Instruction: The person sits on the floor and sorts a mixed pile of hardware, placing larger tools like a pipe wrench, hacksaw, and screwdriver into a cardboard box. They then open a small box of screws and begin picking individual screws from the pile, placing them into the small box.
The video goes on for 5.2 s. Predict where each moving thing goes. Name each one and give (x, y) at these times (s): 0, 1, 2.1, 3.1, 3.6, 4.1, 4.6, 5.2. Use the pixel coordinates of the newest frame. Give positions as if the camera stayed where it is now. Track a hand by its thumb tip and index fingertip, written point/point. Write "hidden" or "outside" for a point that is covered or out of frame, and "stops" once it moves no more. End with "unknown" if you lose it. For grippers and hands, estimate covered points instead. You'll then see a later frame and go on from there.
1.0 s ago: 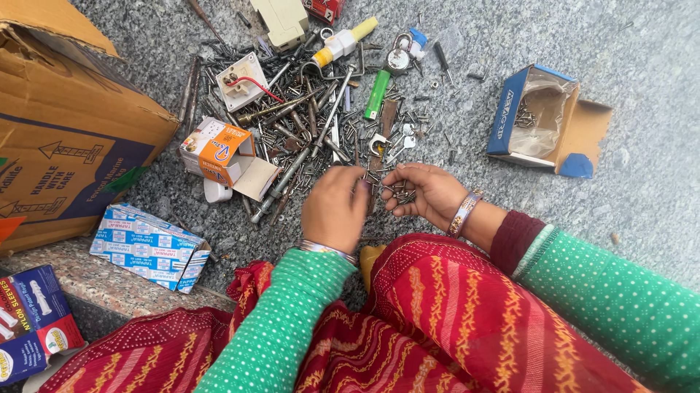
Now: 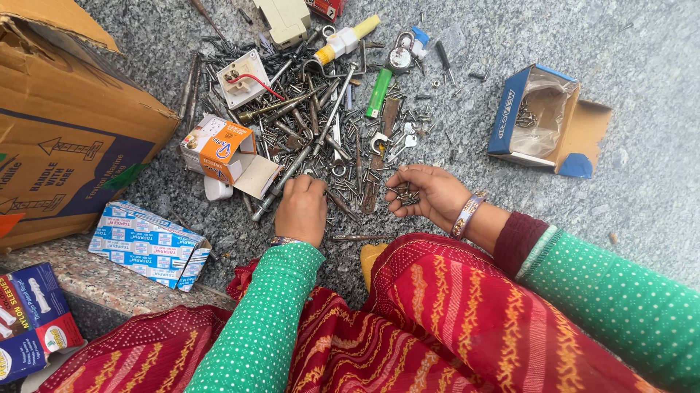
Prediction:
handful of small dark screws: (407, 194) (404, 194) (402, 196) (398, 192) (398, 196) (396, 187) (488, 134) hidden
left hand: (321, 198)/(323, 189) (385, 193)/(384, 186) (312, 203)/(312, 193) (387, 196)/(394, 179) (392, 212)/(392, 203) (389, 205)/(385, 191) (354, 182)/(349, 159) (335, 177)/(333, 155)
right hand: (402, 170)/(392, 185) (403, 169)/(389, 181) (398, 172)/(387, 186) (405, 162)/(383, 178) (405, 160)/(375, 181) (409, 150)/(378, 173) (497, 108)/(489, 116) (580, 91)/(570, 84)

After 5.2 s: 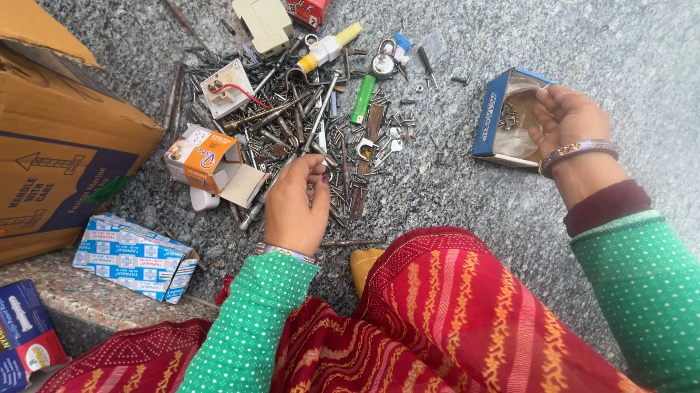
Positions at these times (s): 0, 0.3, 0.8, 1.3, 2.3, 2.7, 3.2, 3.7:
small bunch of silver screws: hidden hidden hidden hidden (262, 221) (244, 219) (247, 218) (253, 220)
left hand: (322, 182)/(320, 161) (278, 198)/(276, 177) (254, 253)/(259, 230) (223, 212)/(247, 200) (244, 205)/(266, 197) (227, 201)/(248, 191) (225, 205)/(248, 191) (234, 204)/(256, 194)
right hand: (561, 92)/(551, 86) (480, 105)/(467, 109) (323, 217)/(319, 203) (321, 218)/(297, 205) (260, 214)/(250, 206) (299, 209)/(282, 192) (317, 211)/(293, 201) (322, 201)/(318, 194)

